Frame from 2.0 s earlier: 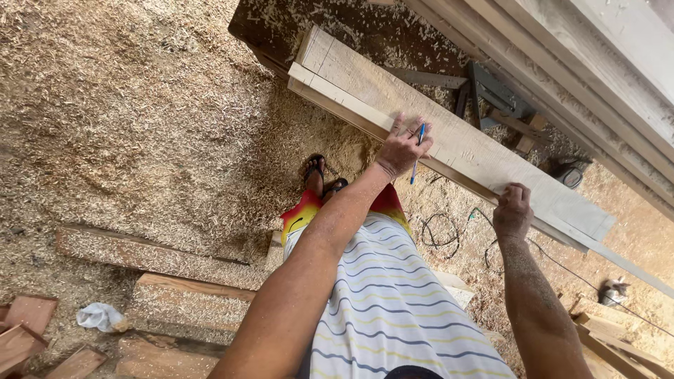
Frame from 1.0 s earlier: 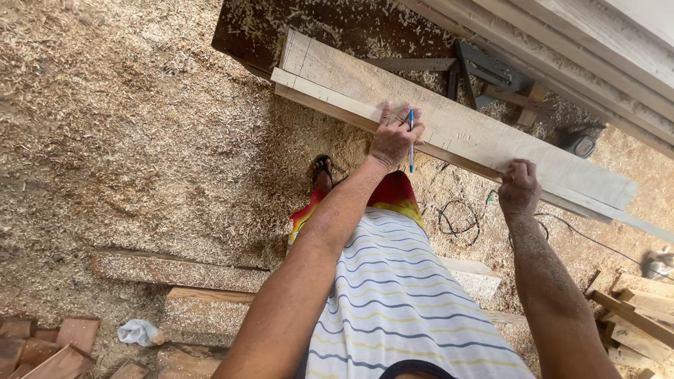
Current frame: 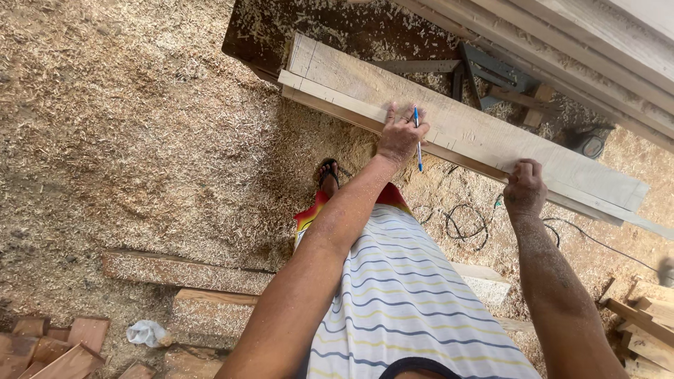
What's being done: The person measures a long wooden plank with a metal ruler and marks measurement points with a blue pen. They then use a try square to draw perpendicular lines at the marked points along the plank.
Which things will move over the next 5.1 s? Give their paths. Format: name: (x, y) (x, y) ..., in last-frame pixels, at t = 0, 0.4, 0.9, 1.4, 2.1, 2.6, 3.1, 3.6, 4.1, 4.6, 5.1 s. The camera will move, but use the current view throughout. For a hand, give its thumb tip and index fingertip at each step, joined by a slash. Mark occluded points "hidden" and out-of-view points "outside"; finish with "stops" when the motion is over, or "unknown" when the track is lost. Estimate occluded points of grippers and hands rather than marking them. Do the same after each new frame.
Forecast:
blue ballpoint pen: (418, 139) (418, 138) (421, 139) (345, 103) (282, 86) (285, 82) (281, 91) (456, 69) (424, 46) (620, 11) (574, 126)
long thin wooden strip: (574, 195) (575, 196) (568, 193) (566, 189) (566, 191) (570, 192) (577, 195) (572, 200) (567, 199) (552, 191) (542, 187)
metal try square with dark handle: (432, 66) (432, 66) (432, 66) (432, 66) (432, 66) (432, 66) (432, 66) (429, 66) (427, 65) (603, 53) (547, 171)
left hand: (433, 137)/(430, 120) (431, 135)/(430, 122) (430, 122)/(429, 121) (364, 86)/(350, 75) (306, 79)/(288, 48) (306, 81)/(288, 47) (291, 64)/(295, 57) (452, 82)/(442, 74) (432, 74)/(412, 58) (575, 57)/(563, 65) (568, 137)/(562, 137)
right hand: (514, 164)/(517, 164) (517, 168)/(518, 165) (519, 165)/(520, 161) (517, 161)/(518, 158) (517, 166)/(522, 161) (519, 165)/(523, 162) (513, 165)/(518, 161) (519, 168)/(512, 165) (471, 166)/(477, 156) (450, 155)/(456, 151) (443, 151)/(446, 143)

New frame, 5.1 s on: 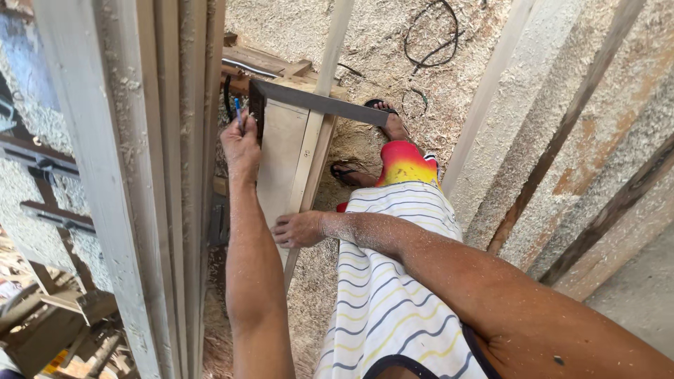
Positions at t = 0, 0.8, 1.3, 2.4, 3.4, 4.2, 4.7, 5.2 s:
blue ballpoint pen: (239, 114) (259, 114) (260, 112) (228, 275) (274, 273) (282, 258) (290, 257) (288, 257)
long thin wooden strip: (310, 145) (311, 145) (312, 146) (300, 151) (284, 171) stops
metal try square with dark handle: (300, 99) (308, 92) (308, 90) (194, 225) (243, 220) (284, 186) (339, 142) (319, 166)
left hand: (251, 116)/(255, 111) (268, 110)/(250, 97) (268, 108)/(251, 94) (237, 257)/(245, 254) (280, 255)/(285, 254) (263, 258)/(285, 238) (280, 238)/(287, 233) (283, 241)/(284, 234)
right hand: (292, 242)/(285, 241) (301, 243)/(285, 246) (299, 243)/(285, 243) (292, 226)/(282, 225) (280, 243)/(281, 234) (319, 234)/(307, 228) (367, 189)/(360, 180) (365, 202)/(352, 193)

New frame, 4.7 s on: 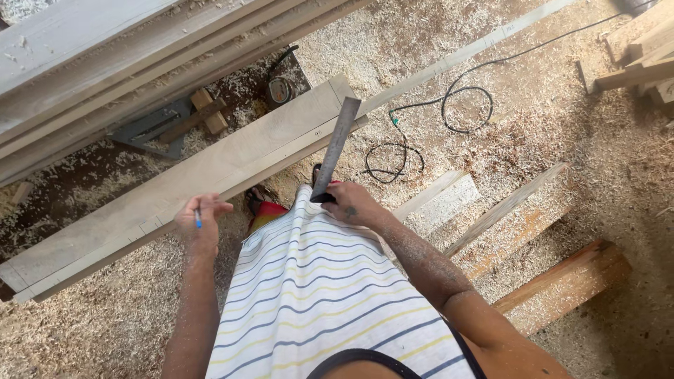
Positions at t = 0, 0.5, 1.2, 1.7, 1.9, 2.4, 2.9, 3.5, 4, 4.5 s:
blue ballpoint pen: (198, 216) (199, 213) (209, 211) (213, 203) (208, 200) (231, 206) (300, 184) (353, 164) (362, 153) (364, 152)
metal try square with dark handle: (332, 161) (307, 163) (305, 156) (293, 165) (281, 186) (287, 202) (360, 180) (414, 126) (410, 110) (412, 106)
left hand: (209, 191)/(216, 194) (212, 195)/(215, 192) (226, 192)/(226, 189) (232, 184)/(228, 182) (237, 187)/(217, 176) (254, 204)/(246, 197) (321, 193)/(314, 180) (368, 154)/(360, 156) (365, 138)/(358, 139) (363, 138)/(356, 139)
right hand: (322, 208)/(320, 199) (315, 216)/(311, 202) (320, 211)/(318, 195) (316, 203)/(330, 203) (315, 217)/(322, 215) (319, 211)/(324, 214) (382, 183)/(392, 162) (447, 113)/(444, 101) (442, 98)/(446, 72) (438, 99)/(446, 72)

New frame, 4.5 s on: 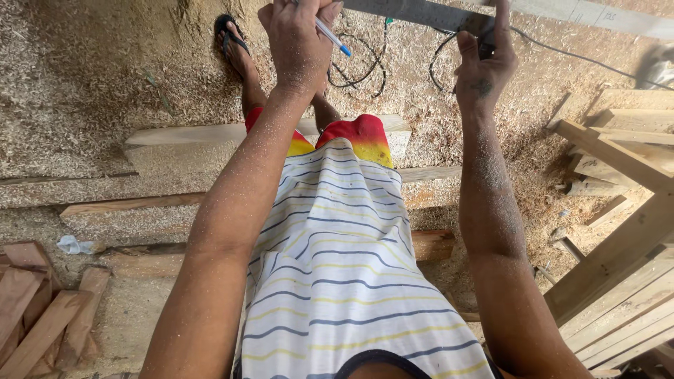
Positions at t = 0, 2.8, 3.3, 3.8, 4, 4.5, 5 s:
blue ballpoint pen: (325, 29) hidden hidden (322, 51) (325, 65) outside outside
long thin wooden strip: (569, 9) (569, 9) (569, 9) (569, 9) (569, 9) outside outside
metal try square with dark handle: (430, 14) (465, 23) (476, 28) (427, 26) (383, 53) outside outside
right hand: (462, 31)/outside (470, 26)/(488, 6) (469, 25)/(479, 11) (468, 39)/(472, 25) (412, 59)/(424, 28) outside outside

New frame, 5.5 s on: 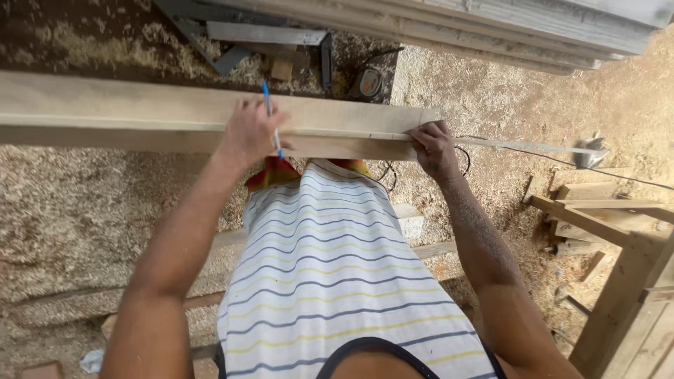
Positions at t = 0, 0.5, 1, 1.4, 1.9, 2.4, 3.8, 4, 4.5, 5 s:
blue ballpoint pen: (273, 121) (256, 124) (253, 168) (373, 171) (55, 183) (90, 134) (71, 120) (68, 121) stops
dark-cased tape measure: (369, 82) (365, 84) (399, 73) (422, 173) (489, 162) (472, 150) (478, 136) (475, 138) stops
left hand: (291, 150)/(281, 119) (284, 137)/(270, 115) (275, 144)/(266, 135) (408, 184)/(396, 175) (31, 181)/(51, 171) (77, 127)/(112, 136) (68, 104)/(79, 112) (66, 106)/(80, 114) stops
right hand: (411, 139)/(409, 133) (379, 90)/(348, 80) (394, 102)/(390, 53) (408, 200)/(400, 159) (470, 161)/(472, 154) (460, 145)/(461, 142) (461, 136)/(464, 137) (457, 138)/(463, 137) (454, 141)/(461, 139) (452, 142)/(460, 139)

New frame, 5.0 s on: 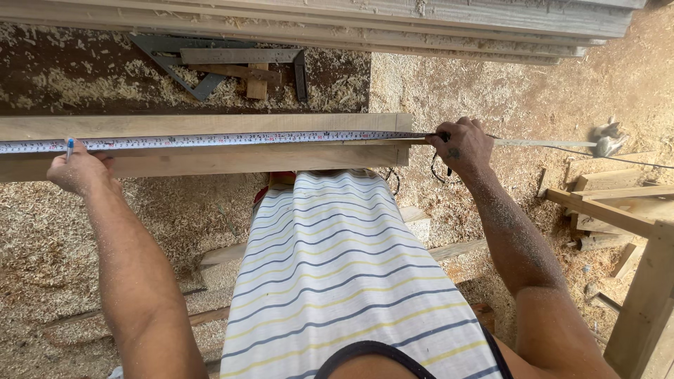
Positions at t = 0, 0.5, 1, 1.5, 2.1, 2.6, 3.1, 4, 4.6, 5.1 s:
blue ballpoint pen: (69, 149) (69, 149) (70, 149) (83, 147) (97, 147) (96, 141) (102, 138) (102, 142) stops
left hand: (68, 140)/(80, 144) (69, 141)/(82, 147) (67, 138)/(80, 145) (77, 131)/(90, 143) (91, 133)/(104, 144) (95, 129)/(103, 136) (97, 121)/(109, 131) (97, 120)/(108, 132) (97, 131)/(105, 134) (101, 135)/(105, 138)

